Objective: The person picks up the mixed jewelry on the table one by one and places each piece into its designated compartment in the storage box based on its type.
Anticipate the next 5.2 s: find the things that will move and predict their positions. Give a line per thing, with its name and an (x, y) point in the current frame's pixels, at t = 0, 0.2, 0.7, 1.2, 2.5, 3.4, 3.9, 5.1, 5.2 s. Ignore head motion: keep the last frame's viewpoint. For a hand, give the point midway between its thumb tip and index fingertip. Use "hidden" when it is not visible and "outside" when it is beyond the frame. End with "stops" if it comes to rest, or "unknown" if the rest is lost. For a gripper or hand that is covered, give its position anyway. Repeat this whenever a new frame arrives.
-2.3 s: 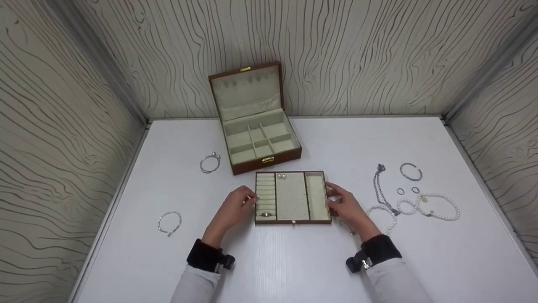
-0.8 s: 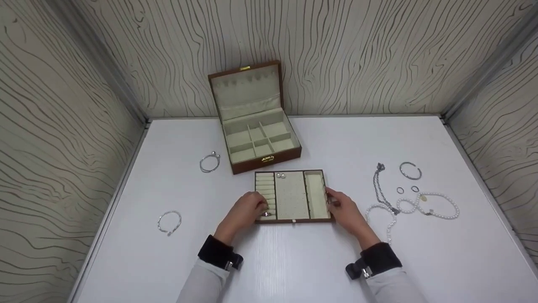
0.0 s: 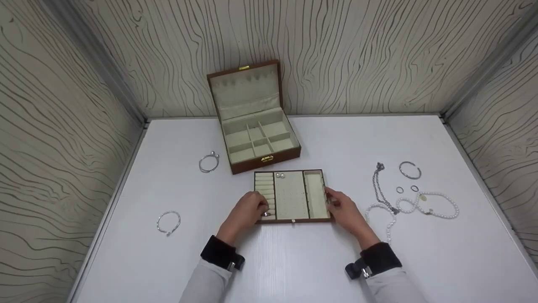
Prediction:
left hand: (274, 215) (274, 214) (274, 214) (267, 207) (261, 200) stops
right hand: (334, 203) (333, 203) (333, 202) (333, 202) (334, 202) (363, 192) (409, 190) (405, 198) (405, 199)

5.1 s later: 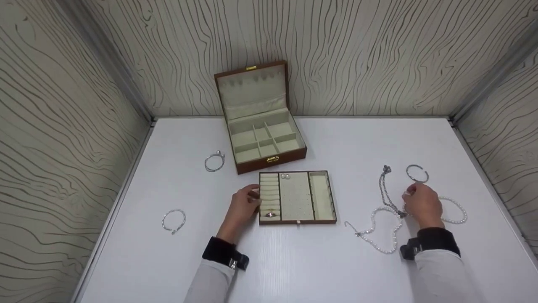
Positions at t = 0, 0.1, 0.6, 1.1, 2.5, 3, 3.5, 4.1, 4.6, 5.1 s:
small silver ring: (406, 194) (406, 194) (394, 186) (359, 184) (285, 200) (272, 202) stops
right hand: (412, 201) (411, 202) (401, 191) (366, 186) (290, 210) (280, 209) stops

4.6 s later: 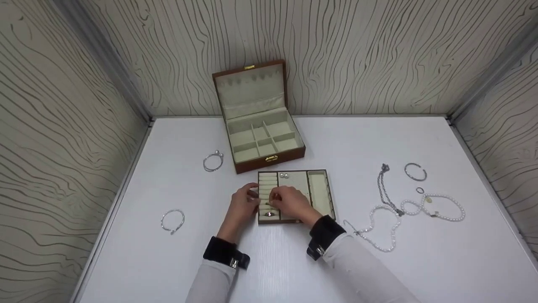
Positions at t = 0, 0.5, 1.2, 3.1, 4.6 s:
right hand: (277, 210) (277, 210) (278, 211) (410, 196) (424, 196)

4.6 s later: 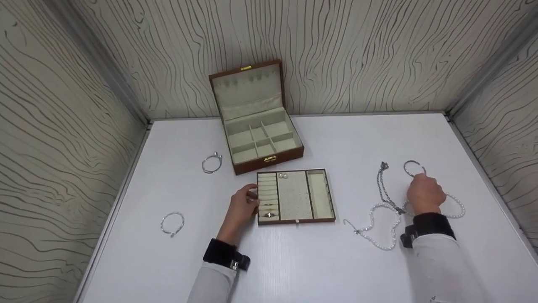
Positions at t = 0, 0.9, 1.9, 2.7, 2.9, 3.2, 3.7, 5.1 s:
small dark metal ring: hidden (367, 175) (285, 197) (268, 200) stops
right hand: (423, 194) (375, 183) (295, 204) (276, 206) stops

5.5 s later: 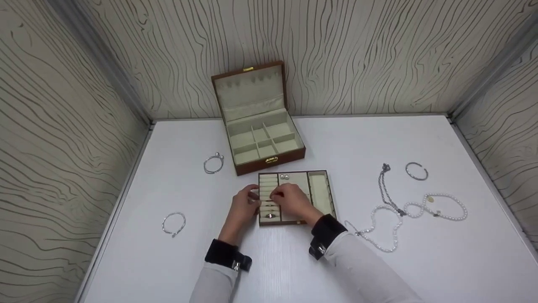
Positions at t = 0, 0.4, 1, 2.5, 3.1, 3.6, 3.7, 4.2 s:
brown jewelry tray with cream lining: (296, 198) (296, 198) (297, 198) (319, 197) (337, 185) (344, 176) (345, 175) (342, 166)
small dark metal ring: (269, 200) (315, 170) stops
left hand: (267, 201) (267, 202) (265, 208) (293, 223) (313, 212) (322, 202) (323, 202) (317, 190)
right hand: (278, 204) (287, 205) (335, 200) (365, 216) (382, 204) (388, 193) (389, 193) (384, 186)

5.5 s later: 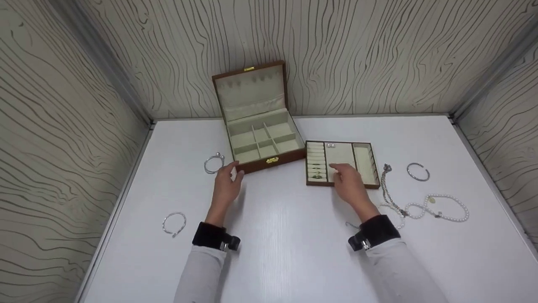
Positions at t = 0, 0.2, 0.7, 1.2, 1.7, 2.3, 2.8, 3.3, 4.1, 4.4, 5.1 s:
brown jewelry box with hinged lid: (261, 124) (261, 124) (261, 124) (261, 124) (261, 127) (262, 137) (266, 148) (270, 160) stops
left hand: (248, 174) (247, 173) (249, 174) (249, 174) (247, 177) (242, 185) (236, 189) (237, 199) (226, 208) (197, 215) (188, 225)
right hand: (339, 176) (324, 176) (310, 167) (310, 162) (311, 166) (311, 182) (310, 199) (313, 216) (315, 194) stops

